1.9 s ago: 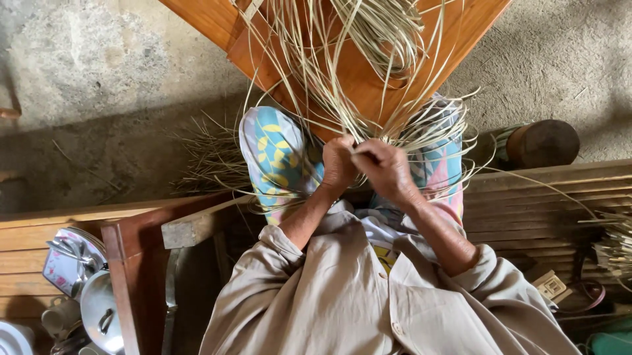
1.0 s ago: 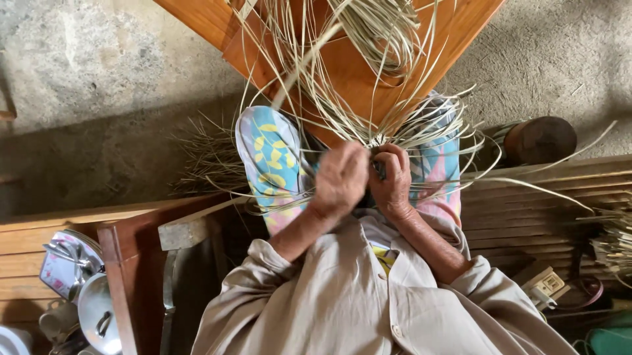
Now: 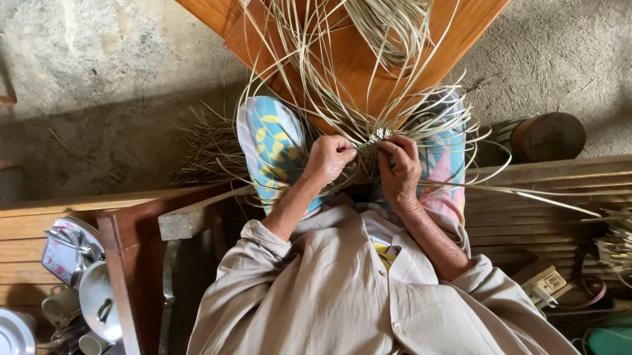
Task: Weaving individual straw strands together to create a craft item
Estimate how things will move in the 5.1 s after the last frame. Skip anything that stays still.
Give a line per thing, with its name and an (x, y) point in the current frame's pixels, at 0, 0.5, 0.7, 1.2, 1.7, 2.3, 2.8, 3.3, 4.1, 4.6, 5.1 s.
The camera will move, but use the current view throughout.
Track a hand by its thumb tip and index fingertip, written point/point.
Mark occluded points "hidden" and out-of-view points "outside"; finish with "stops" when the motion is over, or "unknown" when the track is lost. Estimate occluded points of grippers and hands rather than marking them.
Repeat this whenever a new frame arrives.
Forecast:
woven straw piece with long loose strands: (375, 139) (375, 145) (374, 145) (363, 147) (364, 150) (363, 145) (373, 146) (376, 147) (367, 142) (364, 138) (365, 137)
left hand: (355, 153)/(354, 151) (361, 154)/(358, 147) (361, 156)/(358, 151) (362, 157)/(360, 152) (361, 154)/(355, 150) (367, 153)/(362, 150) (359, 146)/(356, 150) (363, 152)/(356, 155) (364, 147)/(358, 145) (361, 149)/(359, 145) (367, 147)/(362, 145)
right hand: (380, 151)/(380, 142) (361, 165)/(366, 161) (361, 164)/(363, 158) (366, 154)/(358, 148) (365, 152)/(363, 143) (366, 139)/(365, 137) (363, 171)/(361, 162) (370, 175)/(380, 171) (369, 148)/(366, 152) (361, 144)/(366, 142) (363, 141)/(360, 135)

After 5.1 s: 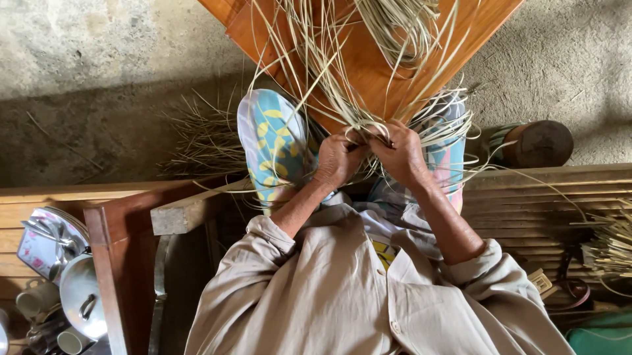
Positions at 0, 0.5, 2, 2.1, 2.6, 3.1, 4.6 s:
woven straw piece with long loose strands: (370, 137) (378, 143) (382, 143) (382, 143) (382, 142) (377, 139) (382, 143)
right hand: (369, 141)/(366, 135) (368, 162)/(373, 159) (373, 162)/(380, 165) (375, 164)/(385, 168) (376, 162)/(381, 164) (380, 149)/(384, 159) (374, 157)/(385, 160)

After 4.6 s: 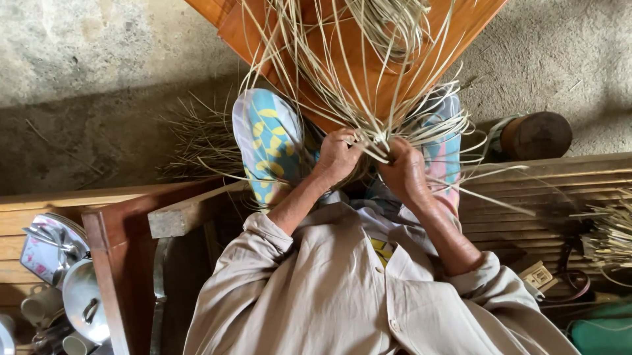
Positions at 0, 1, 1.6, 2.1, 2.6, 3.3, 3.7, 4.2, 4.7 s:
right hand: (369, 155)/(380, 157) (379, 151)/(370, 142) (361, 143)/(367, 140) (383, 163)/(384, 161) (374, 166)/(378, 171) (375, 143)/(384, 164) (368, 127)/(388, 134) (372, 123)/(384, 127) (398, 156)/(438, 124)

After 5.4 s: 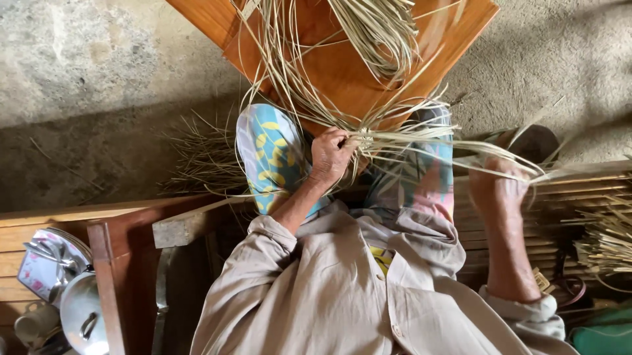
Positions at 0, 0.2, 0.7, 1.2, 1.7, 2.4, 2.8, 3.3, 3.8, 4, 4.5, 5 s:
left hand: (357, 139)/(348, 145) (361, 140)/(348, 134) (326, 69)/(324, 79) (280, 6)/(276, 3) (341, 138)/(338, 143) (354, 133)/(347, 147) (356, 138)/(350, 153) (338, 136)/(338, 142) (353, 160)/(356, 152) (350, 159)/(353, 152) (352, 141)/(349, 151) (351, 139)/(352, 137)
right hand: (477, 160)/(478, 176) (370, 186)/(382, 157) (360, 178)/(368, 177) (367, 181)/(371, 183) (368, 182)/(371, 181) (365, 158)/(368, 151) (367, 162)/(368, 156) (369, 162)/(371, 158) (343, 139)/(346, 132) (346, 138)/(350, 133) (347, 138)/(346, 136) (345, 131)/(344, 126)

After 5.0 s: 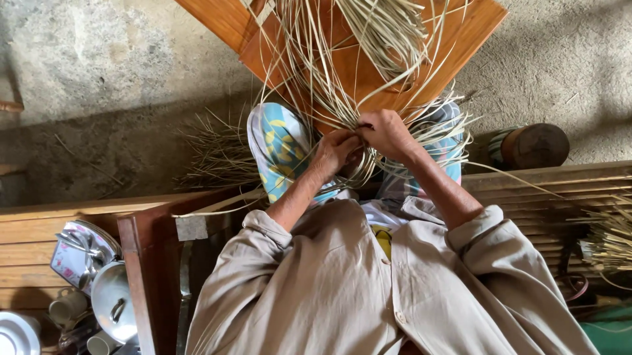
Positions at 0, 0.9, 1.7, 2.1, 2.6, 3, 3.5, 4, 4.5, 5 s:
woven straw piece with long loose strands: (367, 147) (367, 151) (380, 148) (380, 148) (377, 156) (383, 156) (377, 136) (374, 138) (380, 134) (362, 137)
left hand: (363, 140)/(364, 138) (362, 149)/(363, 149) (366, 145)/(362, 146) (369, 146)/(361, 154) (376, 170)/(365, 163) (394, 116)/(358, 79) outside (374, 122)/(348, 117) (396, 130)/(379, 130) (375, 141)/(366, 146)
right hand: (358, 133)/(356, 129) (364, 168)/(365, 163) (441, 148)/(476, 122) (373, 178)/(390, 163) (379, 186)/(390, 186) (383, 188)/(386, 184) (387, 164)/(386, 157) (361, 166)/(380, 160) (388, 156)/(391, 148) (372, 121)/(382, 110)

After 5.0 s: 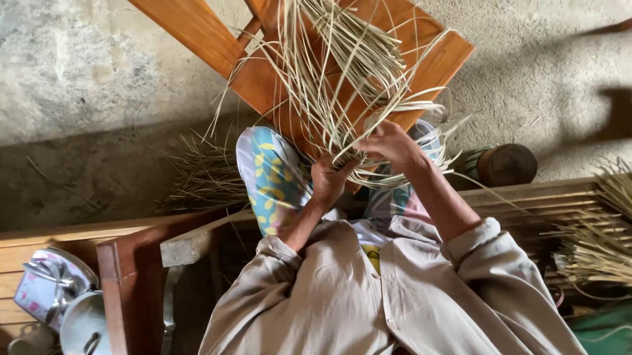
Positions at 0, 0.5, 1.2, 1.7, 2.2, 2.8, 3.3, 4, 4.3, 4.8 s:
left hand: (360, 162)/(352, 167) (353, 158)/(347, 159) (350, 157)/(345, 152) (347, 156)/(342, 150) (347, 158)/(340, 150) (341, 156)/(327, 150) (347, 158)/(341, 159) (344, 153)/(339, 163) (354, 190)/(346, 195) (337, 170)/(332, 169)
right hand: (356, 143)/(365, 133) outside (351, 162)/(348, 153) (349, 158)/(340, 152) (351, 154)/(343, 150) (344, 156)/(339, 152) (345, 155)/(350, 147) (343, 172)/(351, 165) (347, 174)/(355, 171) (346, 179)/(357, 172)

